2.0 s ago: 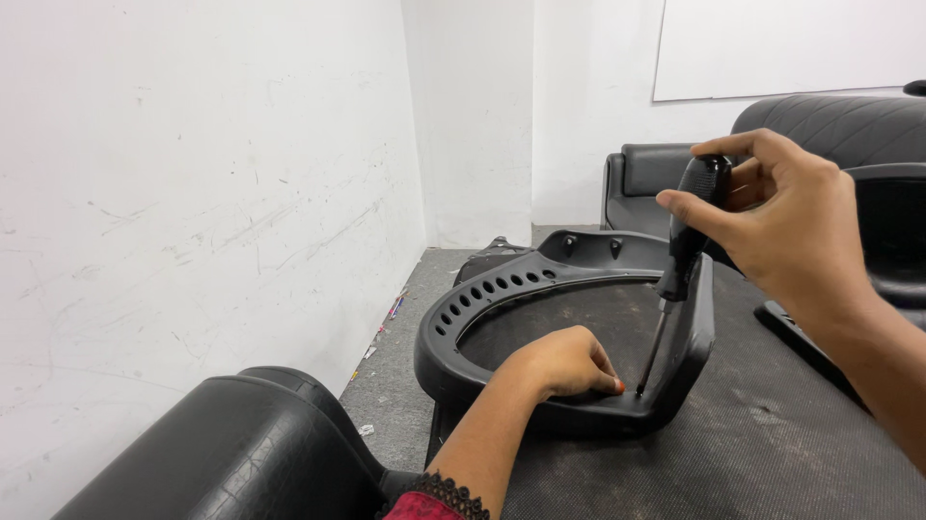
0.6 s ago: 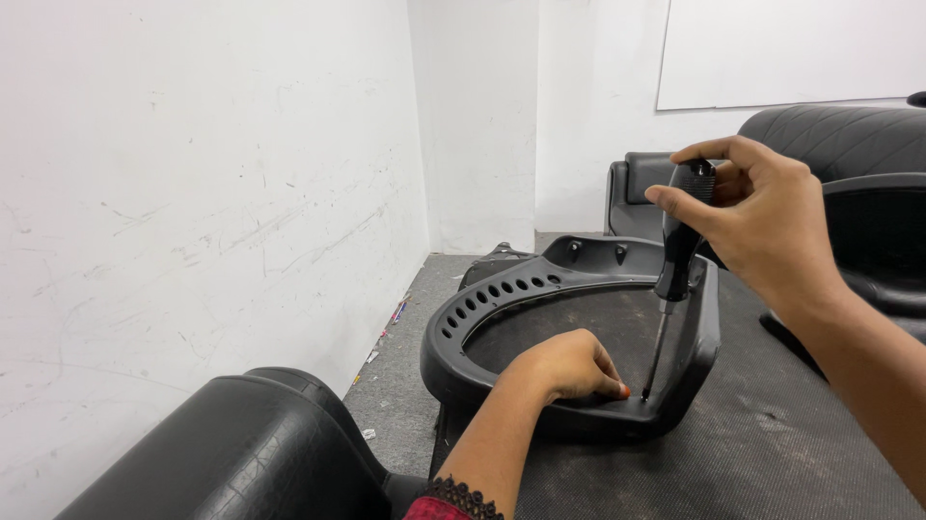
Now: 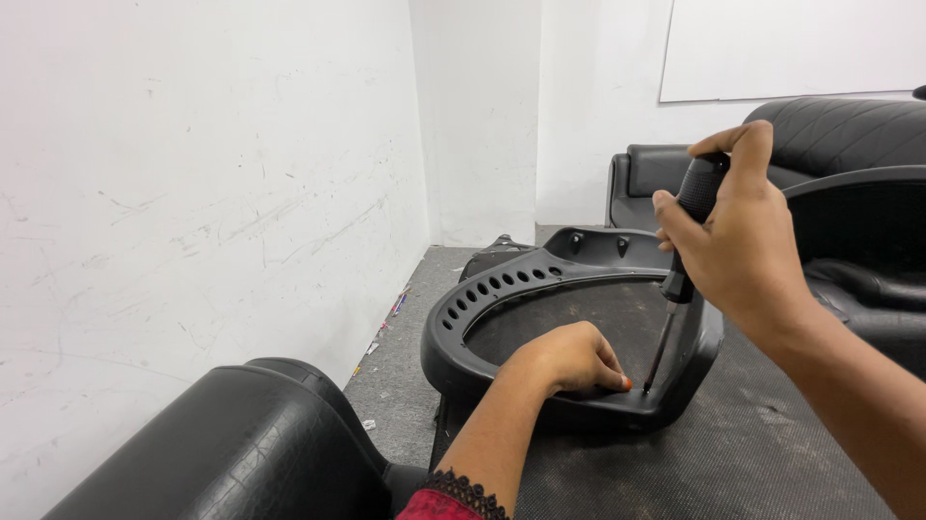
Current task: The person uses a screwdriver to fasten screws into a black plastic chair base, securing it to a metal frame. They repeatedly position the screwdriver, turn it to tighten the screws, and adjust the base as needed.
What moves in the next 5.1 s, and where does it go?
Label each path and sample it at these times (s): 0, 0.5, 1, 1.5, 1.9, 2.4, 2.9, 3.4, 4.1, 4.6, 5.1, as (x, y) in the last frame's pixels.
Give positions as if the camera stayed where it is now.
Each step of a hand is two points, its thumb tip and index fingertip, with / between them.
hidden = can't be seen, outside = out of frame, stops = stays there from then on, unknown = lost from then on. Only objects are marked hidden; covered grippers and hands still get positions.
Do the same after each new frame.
black-handled screwdriver: (681, 270) (679, 273) (669, 275) (655, 270) (680, 267) (671, 272) (668, 269) (646, 267) (649, 268) (684, 266) (688, 268)
left hand: (627, 390)/(621, 383) (630, 391)/(623, 384) (629, 391)/(622, 387) (638, 387)/(629, 386) (634, 387)/(627, 382) (634, 389)/(617, 380) (639, 389)/(614, 382) (640, 389)/(618, 381) (641, 389)/(617, 386) (635, 389)/(638, 383) (635, 392)/(641, 385)
right hand: (659, 191)/(704, 154) (667, 206)/(694, 164) (651, 215)/(669, 168) (623, 174)/(632, 168) (658, 152)/(685, 148) (677, 119)/(673, 172) (667, 138)/(675, 166) (667, 131)/(642, 149) (647, 167)/(645, 145) (673, 236)/(721, 152) (678, 254)/(755, 157)

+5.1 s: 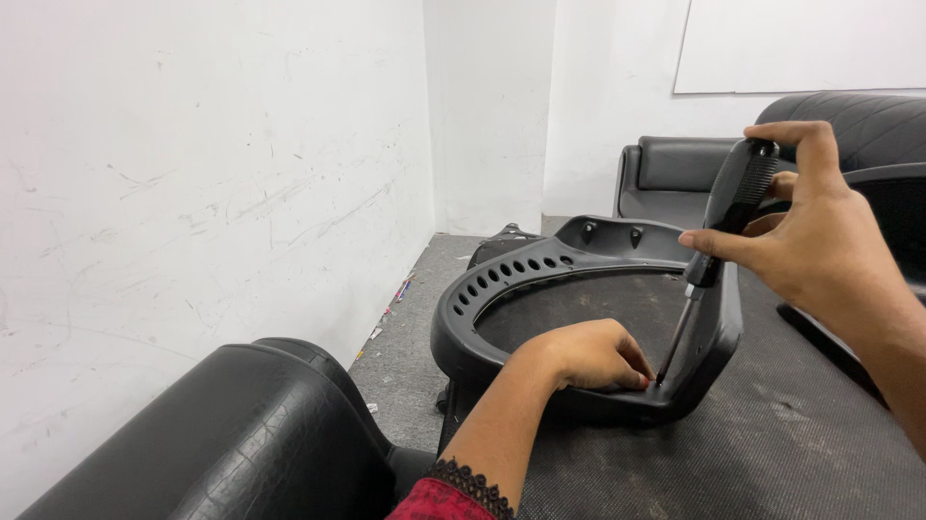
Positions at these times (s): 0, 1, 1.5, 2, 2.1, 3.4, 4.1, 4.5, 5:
black-handled screwdriver: (706, 260) (713, 263) (706, 260) (703, 261) (705, 262) (702, 261) (710, 260) (693, 256) (677, 256)
right hand: (697, 245)/(782, 147) (736, 180)/(762, 148) (730, 168)/(747, 150) (751, 161)/(746, 147) (730, 169)/(748, 151) (723, 151)/(730, 146) (721, 142)/(736, 143) (736, 137)/(709, 134) (691, 159)/(702, 120)

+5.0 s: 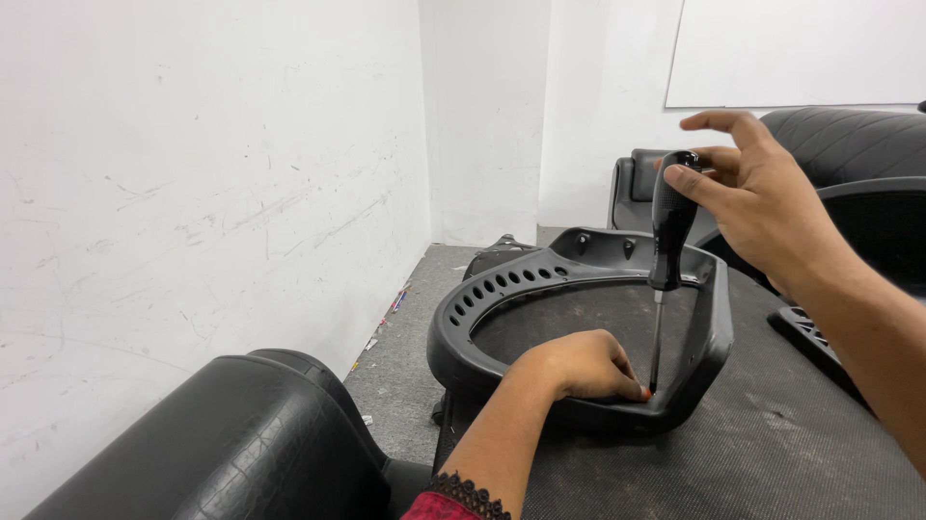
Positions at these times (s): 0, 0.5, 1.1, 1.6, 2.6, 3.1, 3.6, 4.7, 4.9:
black-handled screwdriver: (667, 266) (677, 267) (674, 268) (694, 268) (687, 265) (693, 265) (694, 266) (692, 269) (685, 271)
left hand: (649, 400)/(630, 391) (648, 401)/(632, 391) (649, 401)/(632, 390) (649, 401)/(632, 389) (649, 400)/(632, 387) (649, 400)/(632, 386) (651, 399)/(634, 386) (641, 393)/(625, 385) (632, 385)/(623, 383)
right hand: (678, 172)/(689, 134) (698, 163)/(696, 157) (690, 166)/(685, 155) (698, 163)/(714, 163) (725, 160)/(710, 147) (704, 159)/(711, 147) (693, 173)/(712, 156) (681, 183)/(709, 156) (686, 187)/(704, 148)

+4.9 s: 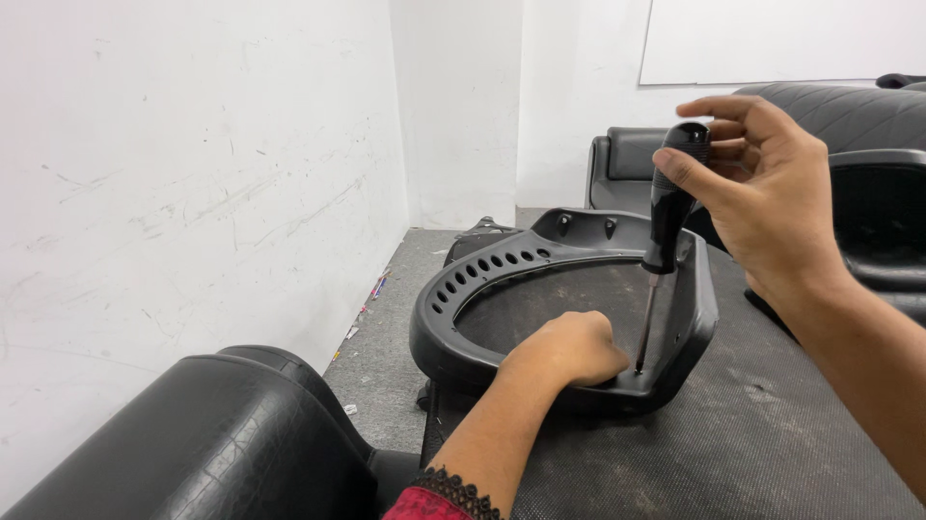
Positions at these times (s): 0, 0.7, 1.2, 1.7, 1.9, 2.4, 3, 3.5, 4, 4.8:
right hand: (663, 160)/(681, 119) (672, 150)/(686, 115) (670, 143)/(694, 120) (678, 134)/(670, 120) (664, 144)/(686, 125) (689, 136)/(686, 122) (687, 130)/(686, 119) (686, 127)/(697, 129) (685, 128)/(678, 125) (674, 145)/(686, 131)

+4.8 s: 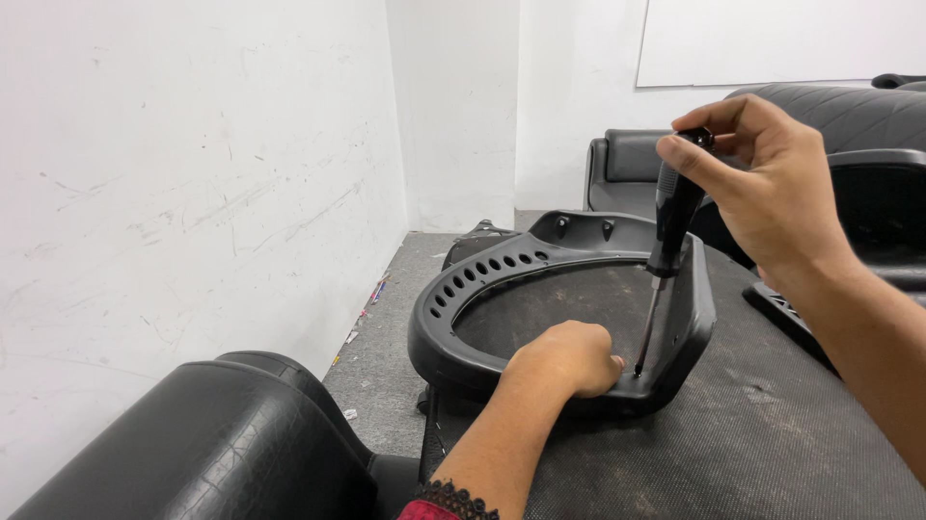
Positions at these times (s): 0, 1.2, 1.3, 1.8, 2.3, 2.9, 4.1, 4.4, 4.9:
black-handled screwdriver: (667, 251) (667, 249) (659, 249) (666, 249) (669, 248) (686, 249) (668, 247) (683, 248) (672, 249)
right hand: (668, 149)/(680, 135) (678, 146)/(687, 133) (671, 149)/(672, 131) (667, 154)/(684, 130) (689, 157)/(694, 117) (700, 144)/(717, 128) (716, 136)/(692, 128) (696, 141)/(711, 130) (691, 139)/(691, 126)

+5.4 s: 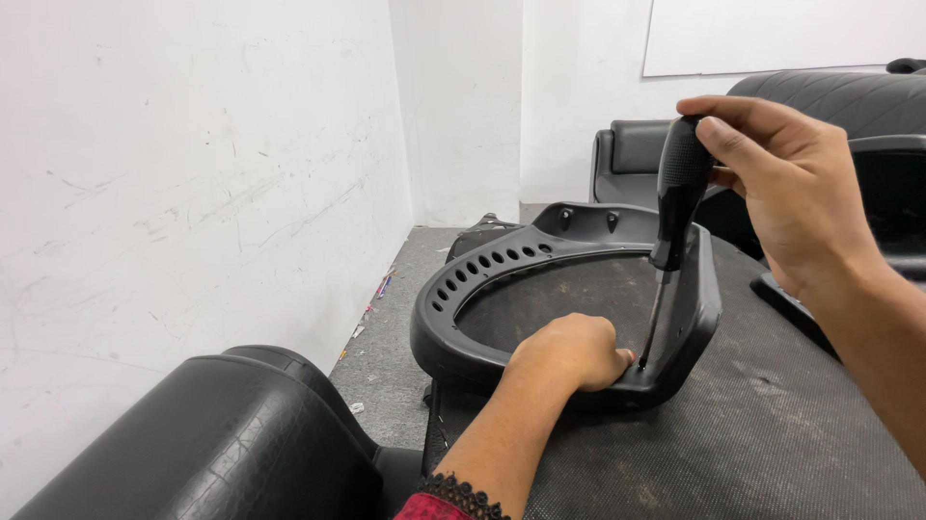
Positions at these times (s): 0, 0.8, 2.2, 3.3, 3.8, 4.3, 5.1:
right hand: (711, 129)/(687, 117) (698, 127)/(691, 115) (703, 150)/(696, 115) (681, 134)/(716, 114) (714, 136)/(709, 119) (699, 142)/(711, 122) (698, 141)/(714, 117)

